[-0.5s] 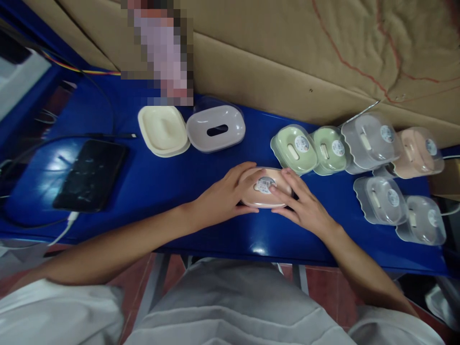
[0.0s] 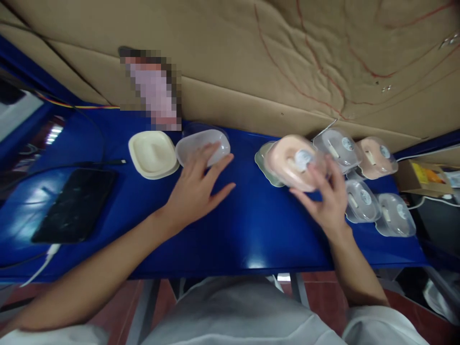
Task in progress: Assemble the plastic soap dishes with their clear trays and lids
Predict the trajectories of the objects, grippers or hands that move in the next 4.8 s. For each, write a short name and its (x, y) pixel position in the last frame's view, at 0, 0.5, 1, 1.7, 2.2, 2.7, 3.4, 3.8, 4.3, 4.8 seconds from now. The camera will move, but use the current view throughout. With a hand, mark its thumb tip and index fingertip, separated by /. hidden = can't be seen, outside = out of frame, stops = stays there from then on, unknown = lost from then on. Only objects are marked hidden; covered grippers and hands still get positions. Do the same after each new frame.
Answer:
peach soap dish with clear lid: (296, 163) (311, 153) stops
gray slotted soap tray: (203, 150) (221, 171) (242, 202) (263, 195) (264, 195) (259, 198) (249, 199) (249, 196) (247, 196) (248, 190)
cream soap dish base: (154, 154) (154, 154) (154, 154) (160, 191) (180, 210) (212, 227) (248, 206) (248, 198) (246, 199) (247, 192)
clear lid with round sticker: (201, 133) (201, 133) (201, 133) (201, 133) (211, 170) (194, 157) (194, 157) (195, 152) (250, 191) (250, 185)
left hand: (233, 192)/(236, 158) (222, 184)/(230, 179) (210, 168)/(216, 152) (185, 219)/(189, 203) (210, 182)/(210, 160) (195, 242)/(200, 216) (242, 217)/(251, 207) (218, 190)/(227, 179) (242, 205)/(245, 189) (235, 206)/(249, 192)
right hand: (289, 195)/(305, 166) (295, 178)/(320, 151) (255, 223)/(249, 212) (263, 222)/(252, 213) (262, 217)/(253, 203) (264, 218)/(255, 208) (257, 222)/(249, 209) (261, 215)/(247, 207) (259, 215)/(262, 190) (265, 210)/(261, 191)

